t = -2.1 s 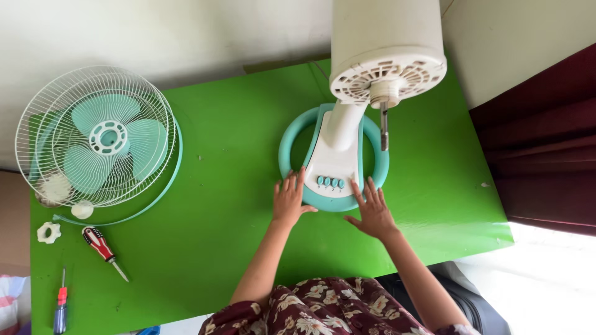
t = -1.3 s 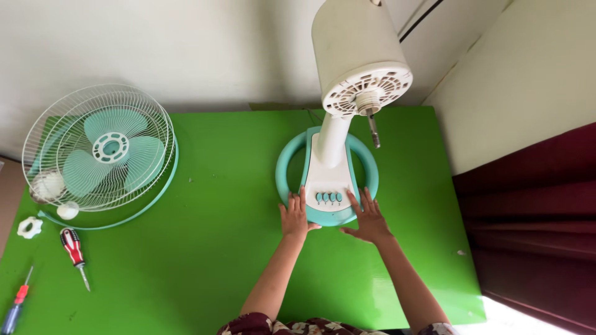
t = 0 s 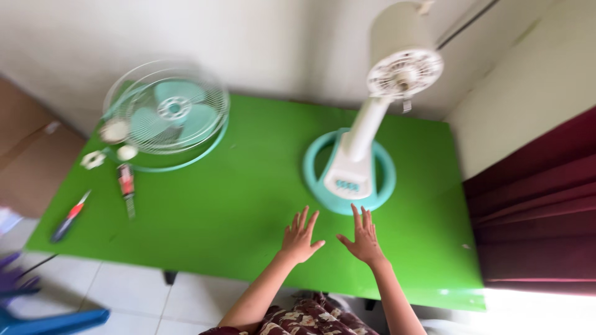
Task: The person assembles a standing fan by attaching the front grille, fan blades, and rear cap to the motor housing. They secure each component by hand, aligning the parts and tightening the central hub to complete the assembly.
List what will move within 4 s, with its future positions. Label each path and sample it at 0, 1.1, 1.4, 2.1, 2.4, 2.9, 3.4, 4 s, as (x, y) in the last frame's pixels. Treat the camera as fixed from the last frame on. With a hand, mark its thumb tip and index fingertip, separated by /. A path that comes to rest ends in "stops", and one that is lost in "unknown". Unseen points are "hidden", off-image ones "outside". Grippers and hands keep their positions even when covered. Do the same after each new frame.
left hand: (324, 243)/(316, 211) (172, 309)/(158, 285) (152, 256)/(140, 237) (98, 193)/(101, 175) (86, 204)/(93, 185) (56, 214)/(66, 193) outside/(3, 162) outside/(3, 122)
right hand: (338, 238)/(355, 204) (194, 281)/(205, 246) (167, 241)/(177, 211) (122, 196)/(140, 175) (104, 215)/(125, 193) (79, 226)/(102, 205) (14, 188)/(42, 173) (46, 156)/(71, 149)

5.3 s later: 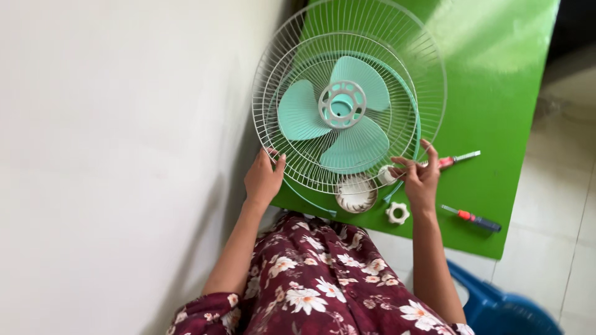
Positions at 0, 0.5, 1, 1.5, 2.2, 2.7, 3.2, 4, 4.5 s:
white wire rear fan grille: (346, 100) (394, 119) (462, 138) (500, 168) (538, 126) (588, 122) outside outside outside
left hand: (283, 156)/(272, 152) (325, 170)/(325, 155) (431, 220)/(426, 199) (495, 204)/(490, 182) (564, 155)/(555, 146) outside outside outside outside
right hand: (409, 160)/(422, 141) (444, 201)/(462, 187) (534, 258)/(543, 240) outside outside outside outside outside outside

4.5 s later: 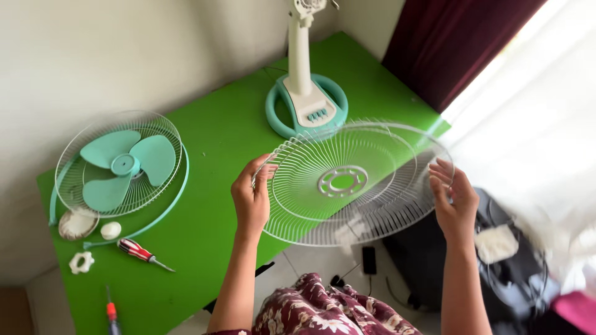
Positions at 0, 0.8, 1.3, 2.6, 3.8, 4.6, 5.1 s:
white wire rear fan grille: (346, 181) (334, 47) (318, 15) outside (311, 11) (311, 29) (316, 41)
left hand: (265, 166)/(268, 155) (263, 50)/(266, 42) (259, 24)/(258, 15) (263, 1)/outside (330, 22)/(333, 10) (332, 29)/(334, 17) (330, 49)/(335, 37)
right hand: (434, 177)/(440, 161) (418, 21)/(413, 13) outside outside (321, 14)/outside (313, 28)/(315, 7) (310, 43)/(319, 22)

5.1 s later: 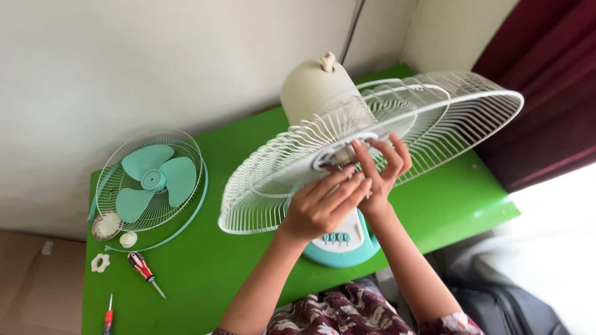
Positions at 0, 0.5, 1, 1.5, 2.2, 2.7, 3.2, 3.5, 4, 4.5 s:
white wire rear fan grille: (354, 151) (359, 157) (379, 167) (361, 158) stops
left hand: (360, 191)/(368, 180) (365, 209)/(368, 195) (388, 223)/(397, 208) (387, 222)/(383, 199) (385, 254)/(382, 237) outside outside outside outside outside
right hand: (339, 166)/(356, 144) (347, 174)/(363, 149) (377, 194)/(396, 162) (391, 203)/(407, 179) (395, 239)/(417, 232) outside outside outside outside outside

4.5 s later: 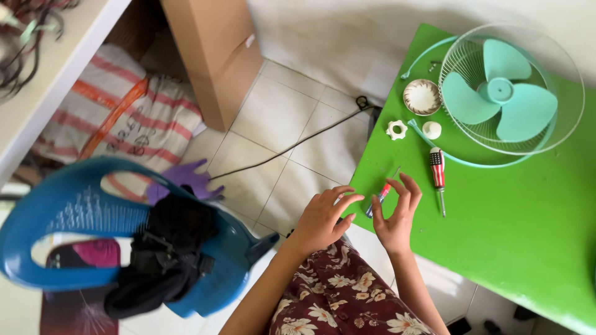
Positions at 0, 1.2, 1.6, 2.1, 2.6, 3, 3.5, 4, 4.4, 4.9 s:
white star-shaped lock nut: (397, 129) (397, 129) (349, 100) (354, 100) (365, 157) (368, 210) (372, 233) (403, 279) outside outside
left hand: (353, 217)/(360, 196) (339, 91)/(355, 75) (339, 81)/(356, 77) (353, 77)/(367, 76) (368, 142)/(380, 142) (367, 206)/(382, 202) (378, 230)/(394, 232) (405, 284)/(425, 279) outside outside
right hand: (373, 199)/(389, 181) (348, 100)/(368, 92) (339, 87)/(365, 85) (347, 87)/(369, 91) (358, 145)/(388, 142) (357, 204)/(390, 206) (357, 234)/(396, 239) (393, 283)/(431, 299) outside outside

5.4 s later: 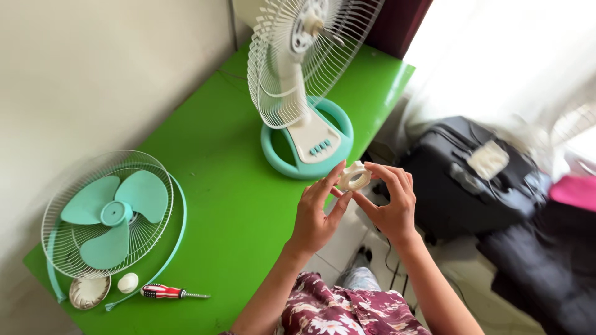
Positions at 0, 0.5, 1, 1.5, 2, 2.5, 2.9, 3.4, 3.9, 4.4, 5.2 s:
white star-shaped lock nut: (354, 177) (346, 73) (330, 59) (326, 54) (323, 59) (322, 51) (322, 46) (320, 46) (325, 48) (324, 41) (313, 45)
left hand: (352, 196)/(342, 162) (345, 92)/(332, 71) (330, 74)/(315, 59) (326, 70)/(314, 54) (322, 71)/(308, 59) (318, 63)/(321, 33) (322, 53)/(314, 35) (323, 58)/(317, 35) (327, 55)/(325, 35) (318, 60)/(326, 29) (317, 60)/(307, 58)
right hand: (353, 192)/(368, 166) (344, 92)/(357, 56) (330, 75)/(338, 42) (325, 69)/(337, 36) (327, 67)/(333, 40) (326, 70)/(334, 51) (327, 62)/(327, 38) (330, 55)/(325, 40) (328, 65)/(324, 67) (329, 56)/(332, 29) (328, 46)/(324, 30)

